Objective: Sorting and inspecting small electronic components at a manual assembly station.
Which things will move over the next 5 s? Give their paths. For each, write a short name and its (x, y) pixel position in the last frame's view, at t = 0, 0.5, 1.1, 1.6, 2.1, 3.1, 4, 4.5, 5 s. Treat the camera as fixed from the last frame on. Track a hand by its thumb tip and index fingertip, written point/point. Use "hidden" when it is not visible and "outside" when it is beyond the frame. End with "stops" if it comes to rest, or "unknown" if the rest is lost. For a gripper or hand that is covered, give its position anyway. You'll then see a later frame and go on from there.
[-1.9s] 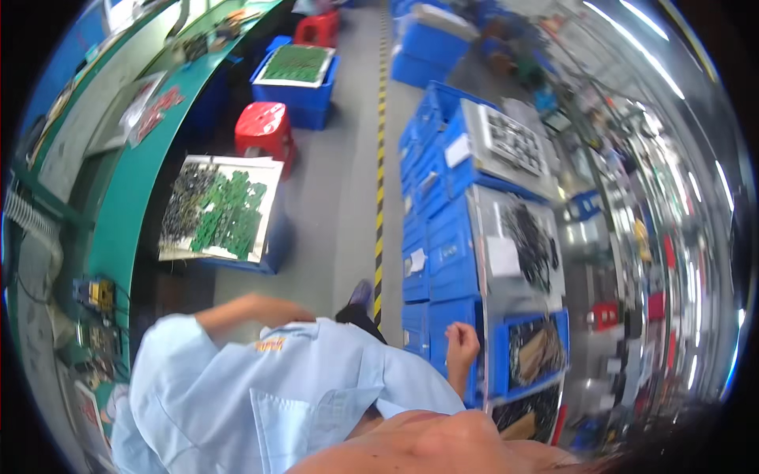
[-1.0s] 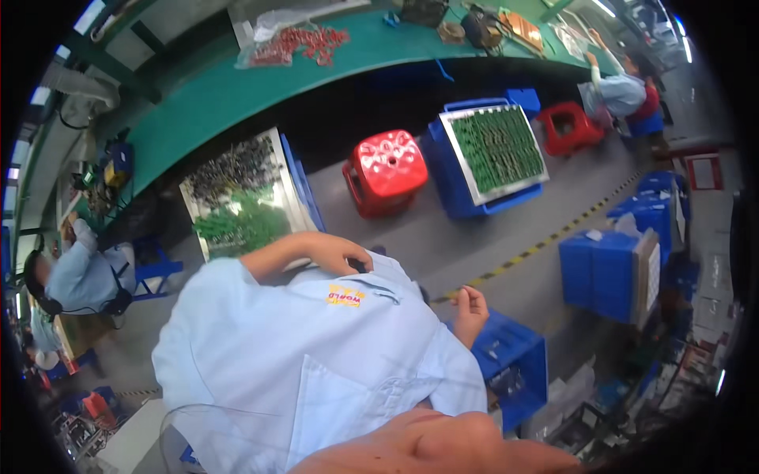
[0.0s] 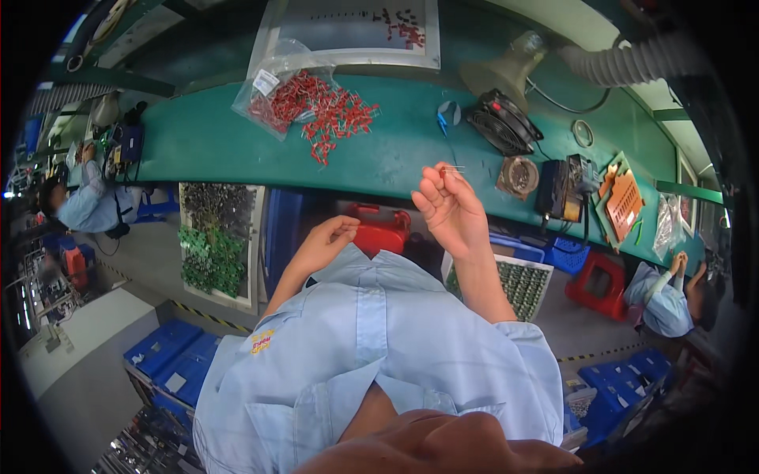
red capacitor: (444, 171) hidden hidden hidden hidden (346, 183) (347, 189) hidden hidden
red capacitor: hidden hidden (352, 135) (390, 146) (403, 159) (399, 158) (366, 178) (343, 176) (347, 170)
red capacitor: hidden hidden hidden (367, 163) (367, 163) (367, 163) (367, 163) (370, 164) (398, 158)
left hand: (338, 233)/(343, 225) (343, 195)/(351, 181) (318, 220)/(326, 212) (337, 190)/(343, 184) (345, 186)/(351, 180) (345, 190)/(350, 184) (339, 180)/(356, 177) (334, 181)/(349, 176) (341, 178)/(353, 171)
right hand: (444, 178)/(431, 165) (352, 191)/(349, 187) (354, 138)/(355, 137) (387, 154)/(387, 151) (401, 162)/(401, 161) (399, 163)/(404, 164) (369, 181)/(369, 177) (369, 164)/(368, 163) (396, 161)/(397, 162)

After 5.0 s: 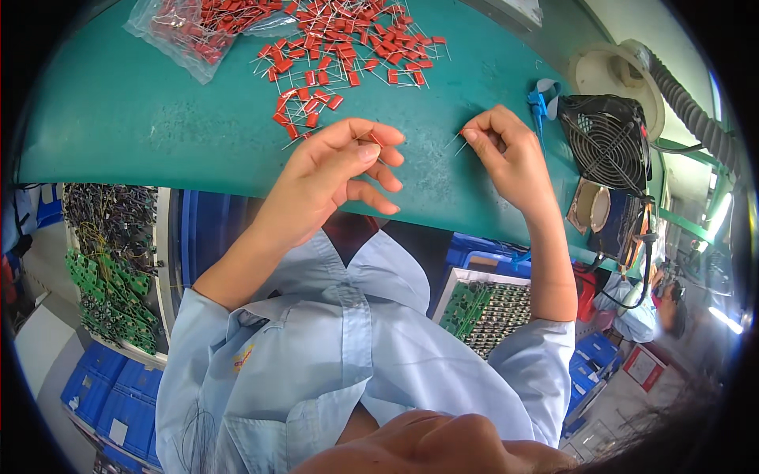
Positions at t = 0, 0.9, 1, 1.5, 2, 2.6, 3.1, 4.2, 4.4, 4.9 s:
red capacitor: (465, 133) (459, 136) (460, 137) (488, 117) hidden hidden hidden hidden hidden hidden
red capacitor: hidden hidden hidden hidden hidden (428, 58) (474, 124) (462, 136) (457, 129) hidden
left hand: (361, 157)/(388, 144) (358, 160)/(386, 144) (360, 157)/(386, 141) (388, 82)/(410, 77) outside outside outside (327, 27)/(332, 25) (324, 22)/(330, 22) (359, 1)/outside
right hand: (461, 138)/(462, 140) (453, 146)/(460, 147) (455, 146)/(461, 147) (482, 112)/(478, 118) outside (423, 69)/(418, 56) (467, 120)/(465, 124) (457, 144)/(464, 145) (454, 138)/(460, 139) outside

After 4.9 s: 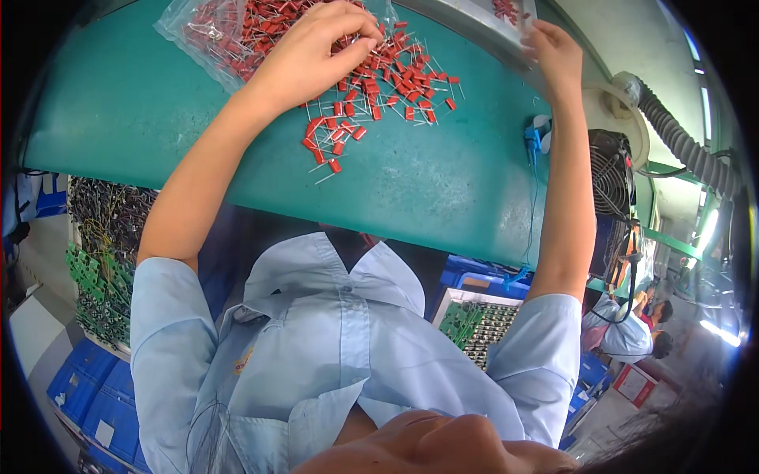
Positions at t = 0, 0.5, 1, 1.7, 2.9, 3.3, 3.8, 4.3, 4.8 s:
red capacitor: (451, 104) (446, 108) (461, 121) (480, 155) (471, 159) (470, 158) (461, 154) (462, 156) (503, 98)
left hand: (388, 41)/(394, 39) (398, 35)/(401, 31) (376, 36)/(381, 32) (373, 43)/(378, 41) (366, 56)/(373, 53) (365, 63)/(370, 59) (367, 65)/(372, 61) (364, 69)/(365, 66) (372, 63)/(377, 59)
right hand: (522, 27)/(516, 32) (445, 108)/(447, 103) (455, 111)/(455, 106) (474, 147)/(470, 140) (469, 169)/(469, 166) (467, 165)/(469, 164) (464, 162)/(465, 158) (462, 163)/(465, 161) (504, 95)/(503, 97)

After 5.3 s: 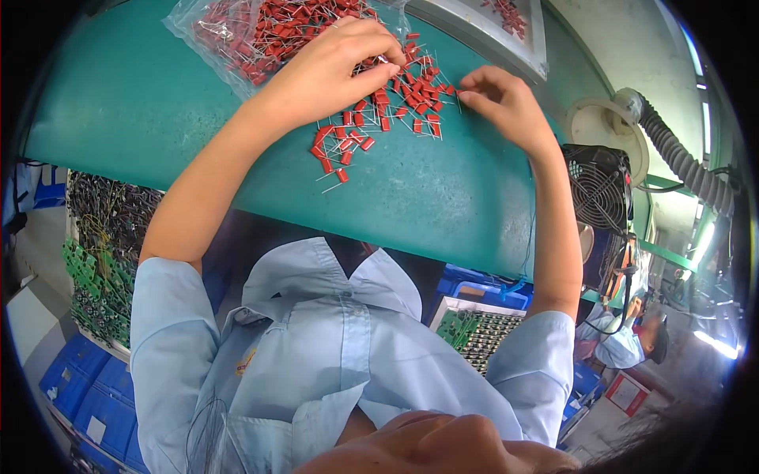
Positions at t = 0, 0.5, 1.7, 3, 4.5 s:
red capacitor: (459, 92) (493, 155) (467, 168) hidden hidden
red capacitor: (449, 90) (449, 90) (449, 90) (452, 91) (469, 167)
right hand: (460, 85)/(460, 81) (490, 148)/(487, 143) (466, 173)/(474, 176) (451, 92)/(450, 92) (464, 171)/(468, 175)

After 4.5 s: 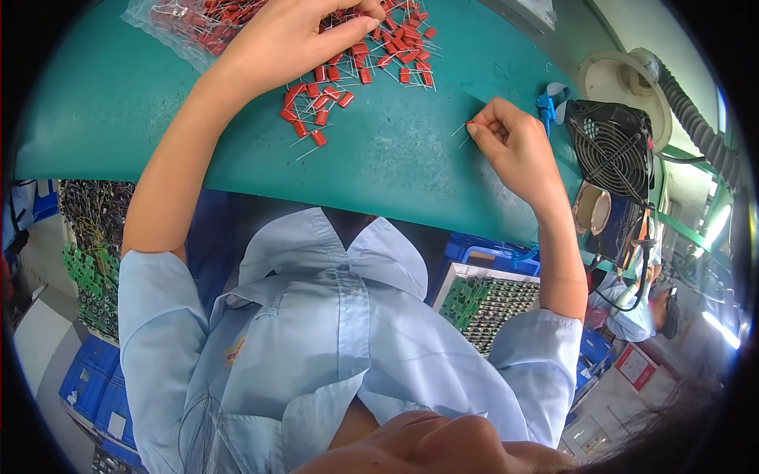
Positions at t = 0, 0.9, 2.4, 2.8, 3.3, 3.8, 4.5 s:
right hand: (466, 129)/(471, 134) (532, 21)/(528, 19) (465, 133)/(465, 136) (466, 135)/(467, 137) (464, 141)/(467, 143) (519, 7)/(517, 8) (415, 68)/(414, 63)

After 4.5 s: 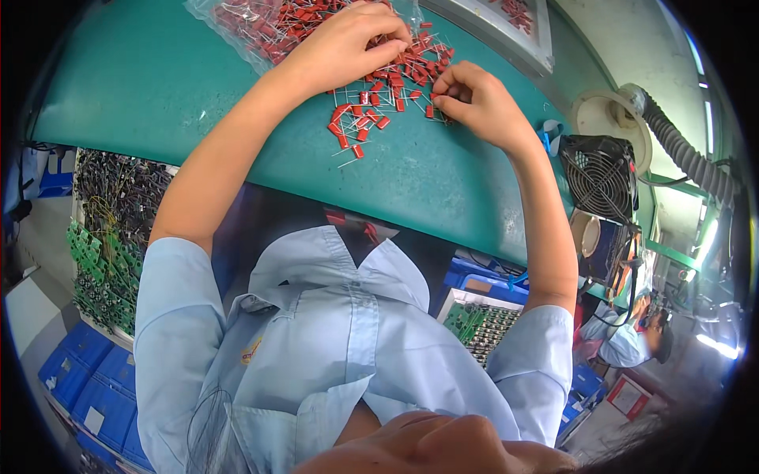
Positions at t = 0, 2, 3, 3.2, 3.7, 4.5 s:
red capacitor: (435, 97) (477, 161) (466, 150) (466, 141) hidden hidden
red capacitor: hidden (441, 108) (441, 108) (441, 108) (441, 108) (473, 161)
left hand: (393, 38)/(396, 34) (386, 56)/(387, 55) (396, 63)/(396, 60) (390, 56)/(391, 54) (391, 53)/(394, 50) (387, 51)/(386, 52)
right hand: (433, 99)/(433, 95) (471, 161)/(469, 159) (464, 151)/(468, 156) (471, 141)/(474, 140) (494, 56)/(492, 56) (470, 160)/(468, 161)

